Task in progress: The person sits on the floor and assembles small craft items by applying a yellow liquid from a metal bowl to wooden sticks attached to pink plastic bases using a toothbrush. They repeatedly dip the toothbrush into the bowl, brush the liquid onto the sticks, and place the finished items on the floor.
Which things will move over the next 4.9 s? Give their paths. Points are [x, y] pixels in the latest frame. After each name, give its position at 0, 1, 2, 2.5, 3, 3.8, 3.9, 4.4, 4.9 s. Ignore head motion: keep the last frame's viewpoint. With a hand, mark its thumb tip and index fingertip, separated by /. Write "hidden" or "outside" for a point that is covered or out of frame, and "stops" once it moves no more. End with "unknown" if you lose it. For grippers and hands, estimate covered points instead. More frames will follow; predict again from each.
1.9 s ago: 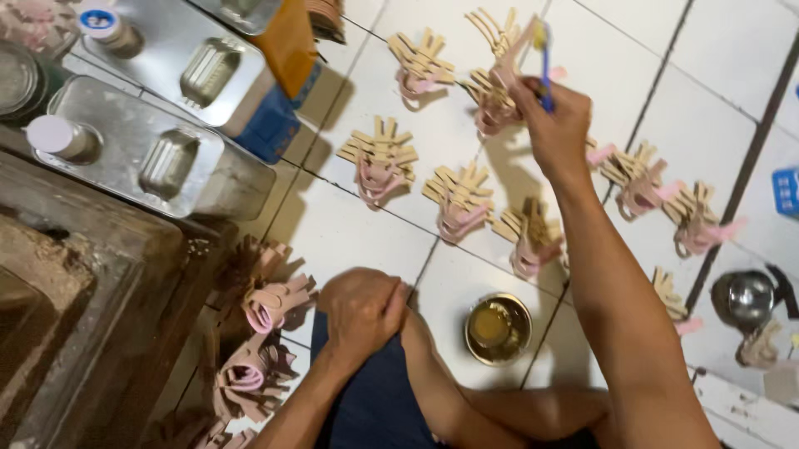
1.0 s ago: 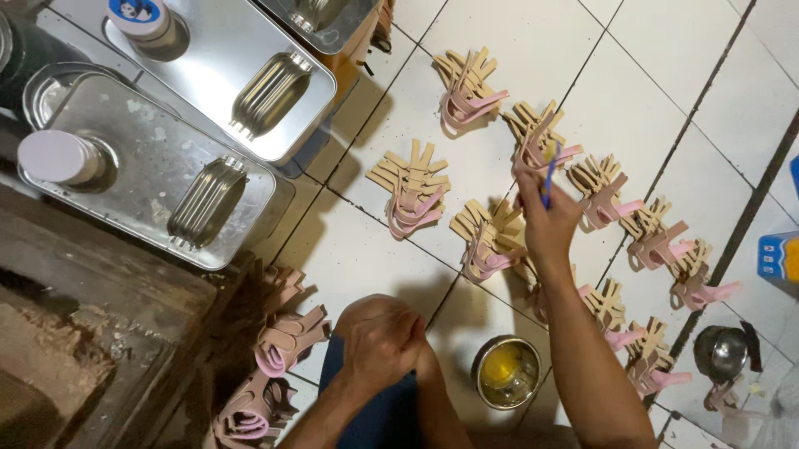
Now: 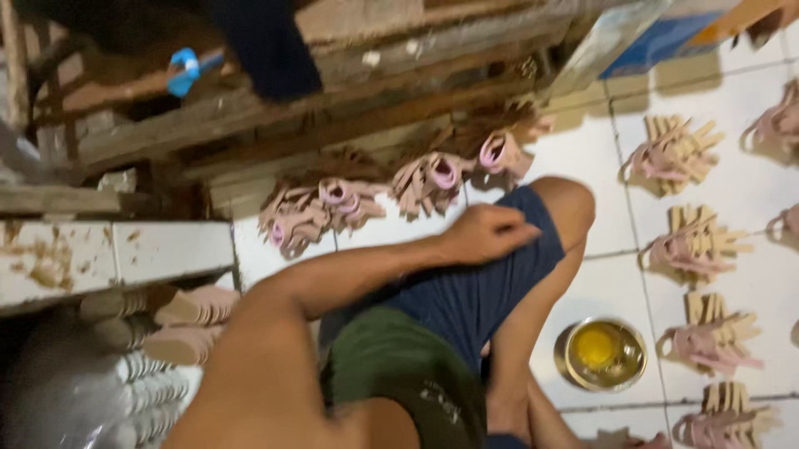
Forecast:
blue toothbrush with yellow bristles: outside outside hidden hidden outside [643, 385] [627, 333] [680, 314] [721, 385]
pink and tan strappy sandal upper: hidden [298, 218] [248, 216] [272, 223] [248, 216] [555, 151] [574, 206] [592, 321] [688, 340]
left hand: [531, 232]/[519, 232] [318, 239]/[310, 231] [275, 235]/[276, 244] [288, 242]/[288, 252] [279, 200]/[275, 202] [548, 152]/[561, 125] [569, 209]/[583, 181] [613, 293]/[632, 280] [692, 317]/[702, 319]
right hand: [689, 434]/[667, 436] [687, 434]/[667, 437] [672, 439]/[657, 442] [672, 436]/[656, 442] [678, 429]/[669, 424] [623, 356]/[623, 345] [594, 315]/[606, 305] [637, 321]/[638, 300] [689, 348]/[734, 355]

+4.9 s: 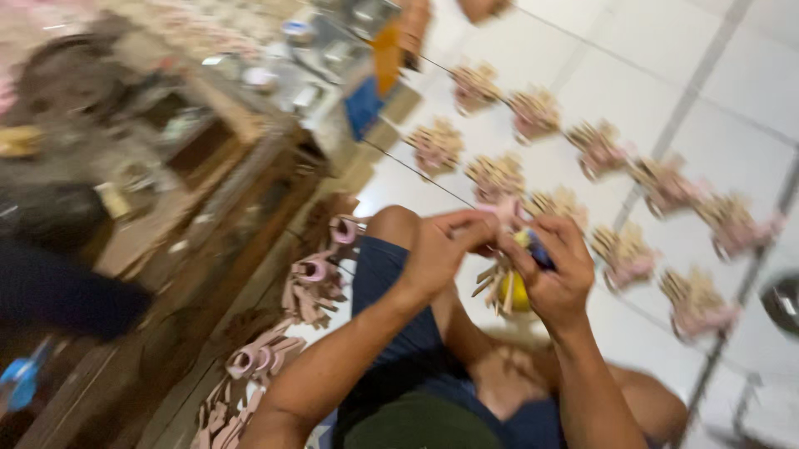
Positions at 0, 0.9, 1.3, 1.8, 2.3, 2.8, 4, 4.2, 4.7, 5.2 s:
blue toothbrush with yellow bristles: [536, 247] [633, 312] [631, 302] [611, 318] [616, 314] [642, 343] [652, 327] [634, 333] [648, 330] [662, 329]
pink and tan strappy sandal upper: [502, 239] [580, 305] [579, 306] [567, 318] [537, 329] [543, 301] [544, 317] [537, 321] [548, 332] [539, 337]
left hand: [489, 226]/[499, 223] [561, 270]/[569, 264] [566, 288]/[573, 277] [554, 306]/[566, 289] [543, 318]/[550, 281] [527, 299]/[539, 273] [515, 317]/[527, 291] [533, 329]/[546, 305] [508, 324]/[541, 286] [527, 335]/[534, 334]
right hand: [506, 243]/[521, 226] [582, 312]/[619, 289] [579, 299]/[620, 281] [566, 323]/[615, 289] [583, 319]/[584, 299] [600, 321]/[613, 309] [590, 322]/[591, 319] [582, 327]/[582, 324] [580, 326]/[579, 327] [592, 331]/[602, 314]

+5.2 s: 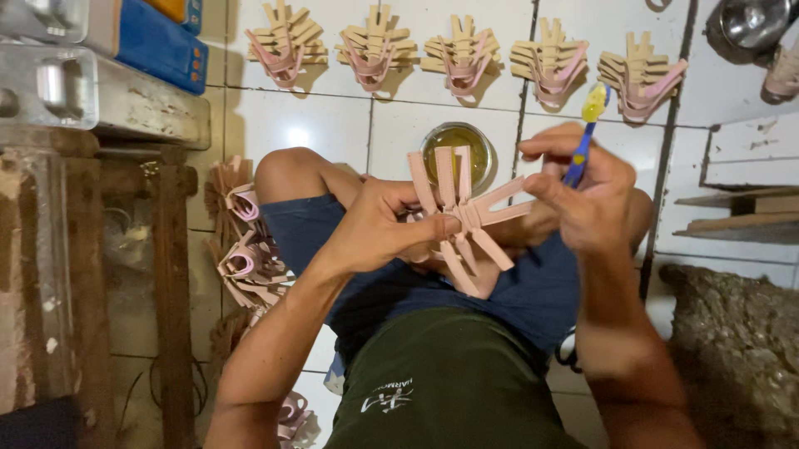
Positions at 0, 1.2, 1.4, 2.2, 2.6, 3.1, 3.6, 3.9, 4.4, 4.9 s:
blue toothbrush with yellow bristles: [584, 140] [556, 173] [563, 177] [580, 163] [595, 136] [555, 139] [553, 141] [565, 139] [588, 113] [580, 116]
pink and tan strappy sandal upper: [464, 217] [459, 198] [460, 199] [467, 184] [469, 186] [479, 204] [471, 205] [474, 203] [490, 183] [487, 172]
left hand: [449, 223]/[459, 215] [450, 208]/[459, 199] [448, 206]/[457, 201] [455, 203]/[462, 181] [455, 205]/[464, 191] [468, 220]/[467, 191] [463, 216]/[458, 195] [469, 220]/[471, 200] [440, 235]/[448, 204] [440, 218]/[453, 198]
right hand: [516, 180]/[520, 155] [496, 193]/[499, 189] [499, 192]/[502, 186] [512, 182]/[512, 177] [539, 169]/[530, 156] [512, 170]/[510, 171] [506, 170]/[504, 170] [509, 166]/[507, 167] [530, 145]/[523, 155] [531, 145]/[521, 160]

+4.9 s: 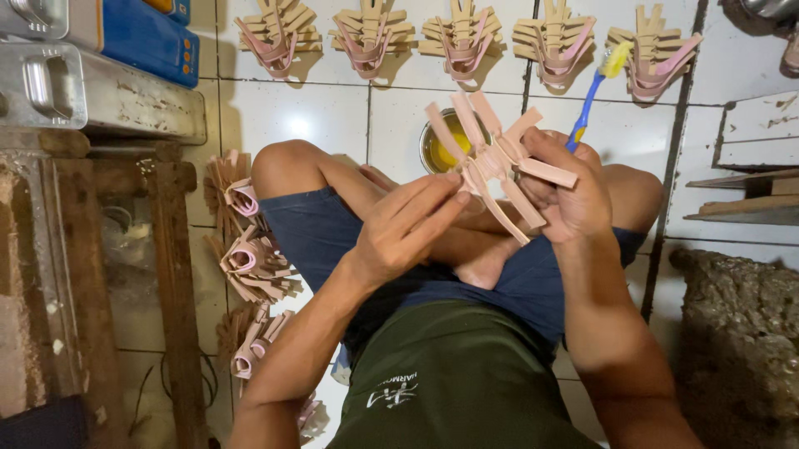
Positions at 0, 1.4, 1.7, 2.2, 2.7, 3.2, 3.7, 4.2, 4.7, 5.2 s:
blue toothbrush with yellow bristles: [591, 100] [494, 140] [457, 146] [625, 125] [521, 145] [560, 119] [533, 159] [509, 172] [518, 176] [506, 170]
pink and tan strappy sandal upper: [492, 162] [393, 186] [373, 205] [396, 221] [444, 223] [450, 227] [459, 224] [476, 251] [452, 247] [450, 256]
left hand: [444, 212]/[457, 191] [370, 187]/[362, 165] [338, 201]/[343, 176] [382, 173]/[388, 154] [442, 170]/[456, 148] [443, 192]/[452, 156] [453, 243]/[463, 201] [468, 261]/[490, 242] [454, 245]/[483, 222] [451, 258]/[483, 235]
right hand: [538, 132]/[528, 148] [516, 147]/[499, 146] [470, 150]/[472, 148] [624, 161]/[619, 147] [537, 177]/[533, 152] [568, 157]/[565, 133] [507, 195]/[509, 187] [496, 203]/[502, 192] [544, 197]/[530, 167] [549, 179]/[531, 162]

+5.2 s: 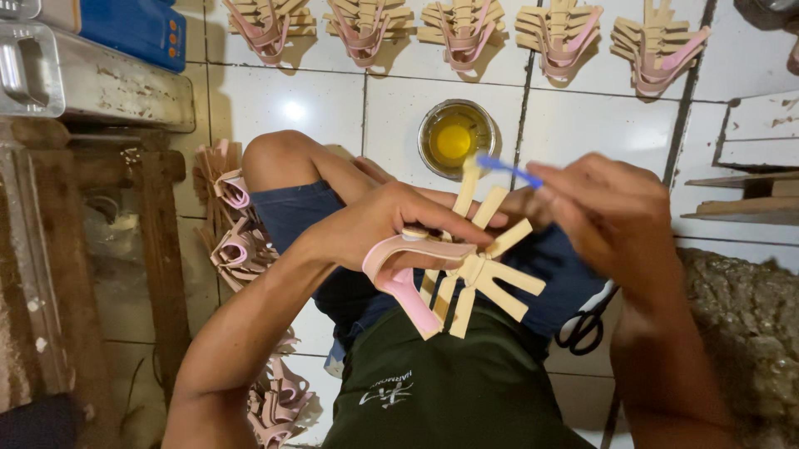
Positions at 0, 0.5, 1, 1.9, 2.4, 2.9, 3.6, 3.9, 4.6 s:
blue toothbrush with yellow bristles: [512, 171] [543, 167] [561, 165] [600, 142] [538, 136] [523, 174] [525, 175] [568, 136] [568, 124]
pink and tan strappy sandal upper: [452, 259] [443, 241] [436, 227] [477, 211] [444, 219] [445, 230] [437, 219] [411, 192] [405, 177]
left hand: [452, 262]/[486, 239] [413, 267]/[477, 211] [423, 254]/[463, 204] [448, 229]/[463, 186] [457, 218]/[467, 178] [460, 228]/[470, 184] [445, 214]/[464, 172] [415, 177]/[430, 138] [412, 168]/[425, 128]
right hand: [556, 182]/[538, 164] [568, 192]/[562, 172] [580, 187]/[579, 163] [539, 177]/[540, 172] [543, 175]/[534, 144] [559, 182]/[547, 156] [562, 180]/[549, 157] [586, 167]/[577, 141] [581, 159]/[572, 139]

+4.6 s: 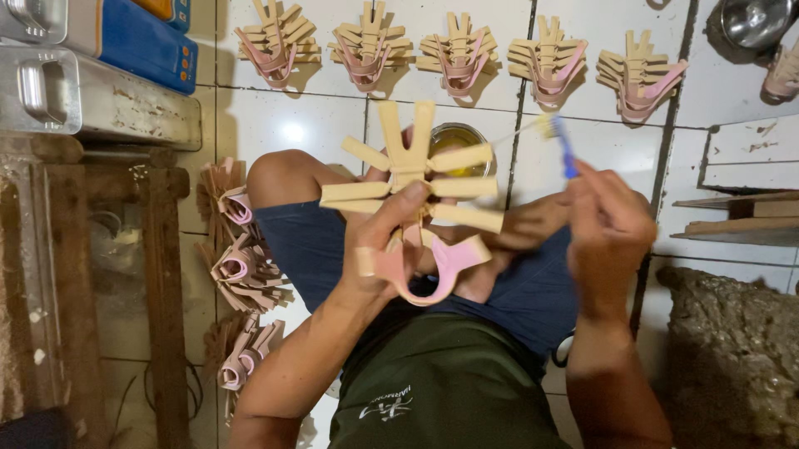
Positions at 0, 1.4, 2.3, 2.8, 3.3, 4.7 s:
blue toothbrush with yellow bristles: [564, 150] [470, 161] [531, 160] [503, 199] [507, 206] [608, 154]
pink and tan strappy sandal upper: [412, 197] [351, 199] [404, 182] [376, 169] [369, 169] [536, 84]
left hand: [419, 189]/[431, 152] [372, 194]/[385, 177] [424, 179]/[441, 169] [434, 191]/[420, 188] [434, 189]/[417, 184] [423, 219]/[435, 201]
right hand: [577, 183]/[569, 164] [483, 172]/[484, 168] [545, 179]/[548, 159] [522, 217]/[518, 197] [528, 219]/[526, 201] [592, 168]/[569, 168]

